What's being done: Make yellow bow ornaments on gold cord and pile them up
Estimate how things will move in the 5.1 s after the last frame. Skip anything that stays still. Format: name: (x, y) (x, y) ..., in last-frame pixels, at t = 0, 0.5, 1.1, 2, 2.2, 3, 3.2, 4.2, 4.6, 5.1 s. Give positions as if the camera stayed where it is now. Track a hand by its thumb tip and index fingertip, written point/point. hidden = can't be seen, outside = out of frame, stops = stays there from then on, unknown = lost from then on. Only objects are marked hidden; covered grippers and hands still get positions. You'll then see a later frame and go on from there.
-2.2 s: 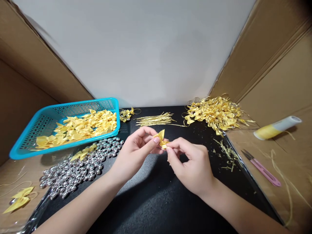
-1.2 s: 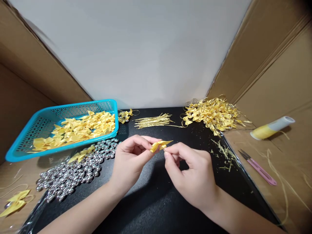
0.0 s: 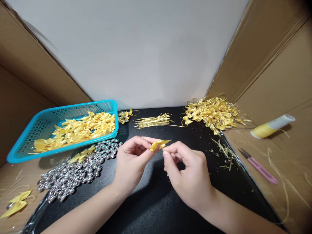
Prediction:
yellow ribbon bow: (159, 145) (160, 145) (159, 145) (159, 148) (159, 148) (157, 151) (158, 151) (161, 149) (162, 151) (161, 153)
left hand: (159, 146)/(151, 151) (159, 147)/(152, 151) (159, 147)/(152, 151) (159, 150)/(156, 155) (159, 150)/(156, 156) (156, 152)/(158, 158) (156, 153)/(158, 160) (161, 149)/(159, 154) stops
right hand: (167, 154)/(163, 161) (167, 153)/(163, 161) (167, 153)/(163, 160) (165, 155)/(163, 162) (164, 154)/(163, 161) (162, 152)/(160, 158) (162, 152)/(161, 160) (164, 148)/(160, 148) stops

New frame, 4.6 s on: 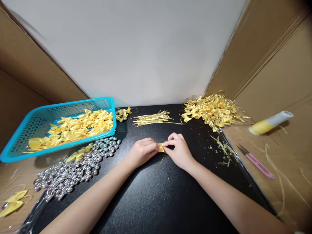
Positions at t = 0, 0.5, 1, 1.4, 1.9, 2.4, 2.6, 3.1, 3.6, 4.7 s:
yellow ribbon bow: (161, 148) (160, 150) (161, 147) (159, 147) (161, 148) (161, 149) (161, 149) (162, 151) (151, 151) (170, 155)
gold cord with needle: (162, 160) (162, 161) (164, 157) (164, 157) (164, 158) (165, 137) (166, 137) (165, 140) (157, 143) hidden
left hand: (160, 148)/(157, 153) (160, 148)/(158, 153) (160, 146)/(158, 152) (160, 147)/(158, 150) (159, 147)/(158, 150) (159, 147)/(157, 153) (159, 147)/(159, 152) (160, 150)/(162, 153) (122, 145)/(124, 143) (156, 142)/(155, 137)
right hand: (164, 147)/(161, 148) (162, 147)/(160, 147) (162, 141)/(163, 145) (161, 143)/(160, 142) (162, 142)/(161, 145) (169, 124)/(171, 125) (169, 124)/(171, 126) (166, 127)/(169, 127) (156, 139)/(158, 138) (159, 144)/(158, 146)

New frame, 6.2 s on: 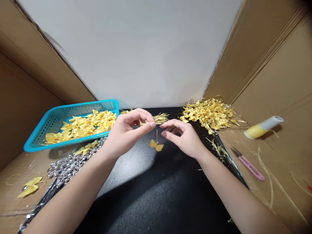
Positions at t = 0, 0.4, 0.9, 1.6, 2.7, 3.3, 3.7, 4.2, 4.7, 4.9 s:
yellow ribbon bow: (156, 146) (161, 145) (165, 147) (166, 147) (163, 149) (157, 144) (162, 147) (162, 144) stops
gold cord with needle: (157, 134) (162, 135) (168, 135) (170, 135) (167, 143) (164, 141) (162, 140) (163, 140) (165, 141) (165, 145)
small silver bell: hidden (163, 144) (167, 144) (166, 152) (165, 145) hidden hidden hidden (163, 143) hidden
left hand: (155, 124)/(153, 127) (161, 132)/(160, 127) (171, 152)/(172, 144) (170, 150)/(171, 145) (163, 146)/(162, 149) (160, 142)/(159, 140) (163, 144)/(162, 145) (165, 147)/(162, 146) (164, 148)/(162, 143) (164, 149)/(164, 143)
right hand: (161, 133)/(160, 129) (159, 132)/(160, 134) (166, 124)/(167, 126) (172, 120)/(174, 121) (168, 128)/(170, 134) (158, 143)/(161, 148) (162, 138)/(167, 143) (160, 140)/(164, 145) (166, 135)/(168, 141) (169, 142)/(168, 147)

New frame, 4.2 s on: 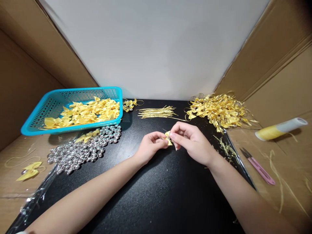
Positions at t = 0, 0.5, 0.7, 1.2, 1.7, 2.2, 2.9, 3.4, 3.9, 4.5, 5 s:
right hand: (169, 134)/(173, 139) (175, 130)/(177, 135) (176, 137)/(174, 142) (173, 140)/(178, 147) (171, 142)/(176, 148) (171, 142)/(177, 148) (171, 142)/(176, 148) (171, 142)/(176, 147) (171, 142)/(176, 148) (168, 142)/(170, 147) (170, 142)/(171, 145)

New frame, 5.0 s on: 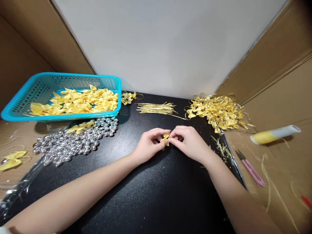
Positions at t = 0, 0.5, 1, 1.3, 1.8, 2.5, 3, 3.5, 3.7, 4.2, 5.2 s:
yellow ribbon bow: (166, 139) (167, 137) (168, 132) (168, 137) (167, 141) (167, 142) (164, 136) (169, 137) (170, 139) (173, 143) (173, 144)
small silver bell: hidden hidden (165, 136) (167, 139) (167, 144) (167, 144) (166, 144) (169, 140) (169, 142) (170, 143) (168, 141)
left hand: (170, 142)/(172, 135) (170, 141)/(169, 125) (166, 132)/(164, 130) (166, 135)/(164, 134) (164, 140)/(163, 141) (165, 141)/(160, 143) (165, 138)/(163, 138) (168, 138)/(165, 140) (169, 141)/(171, 135) (172, 140)/(171, 143) (173, 146)/(174, 142)
right hand: (169, 139)/(170, 143) (167, 133)/(169, 129) (170, 127)/(172, 129) (171, 135)/(171, 137) (170, 140)/(172, 141) (169, 141)/(171, 142) (165, 137)/(164, 138) (176, 122)/(177, 121) (183, 116)/(182, 117) (188, 112)/(188, 115) (183, 115)/(185, 118)

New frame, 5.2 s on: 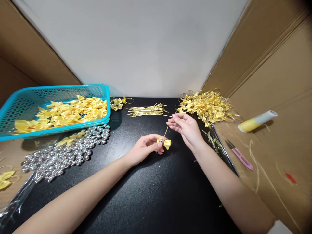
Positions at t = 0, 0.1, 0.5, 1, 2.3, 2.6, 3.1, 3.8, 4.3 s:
yellow ribbon bow: (165, 143) (164, 143) (160, 138) (161, 137) (161, 142) (163, 145) (163, 150) (170, 163) (168, 162)
gold cord with needle: (166, 131) (167, 131) (165, 129) (166, 128) (166, 131) (167, 133) (167, 134) (162, 143) (161, 142)
small silver bell: (160, 140) (159, 139) hidden hidden hidden hidden hidden hidden (166, 165)
left hand: (164, 145)/(166, 141) (163, 143)/(166, 140) (161, 139)/(160, 137) (159, 135)/(163, 134) (162, 142)/(161, 139) (164, 143)/(158, 143) (162, 150)/(160, 152) (170, 166)/(165, 166) (174, 167)/(168, 160)
right hand: (171, 114)/(173, 116) (171, 113)/(174, 116) (172, 114)/(175, 117) (174, 116)/(176, 117) (173, 118)/(174, 119) (173, 115)/(176, 117) (170, 119)/(173, 121) (159, 134)/(158, 130) (166, 118)/(166, 118)

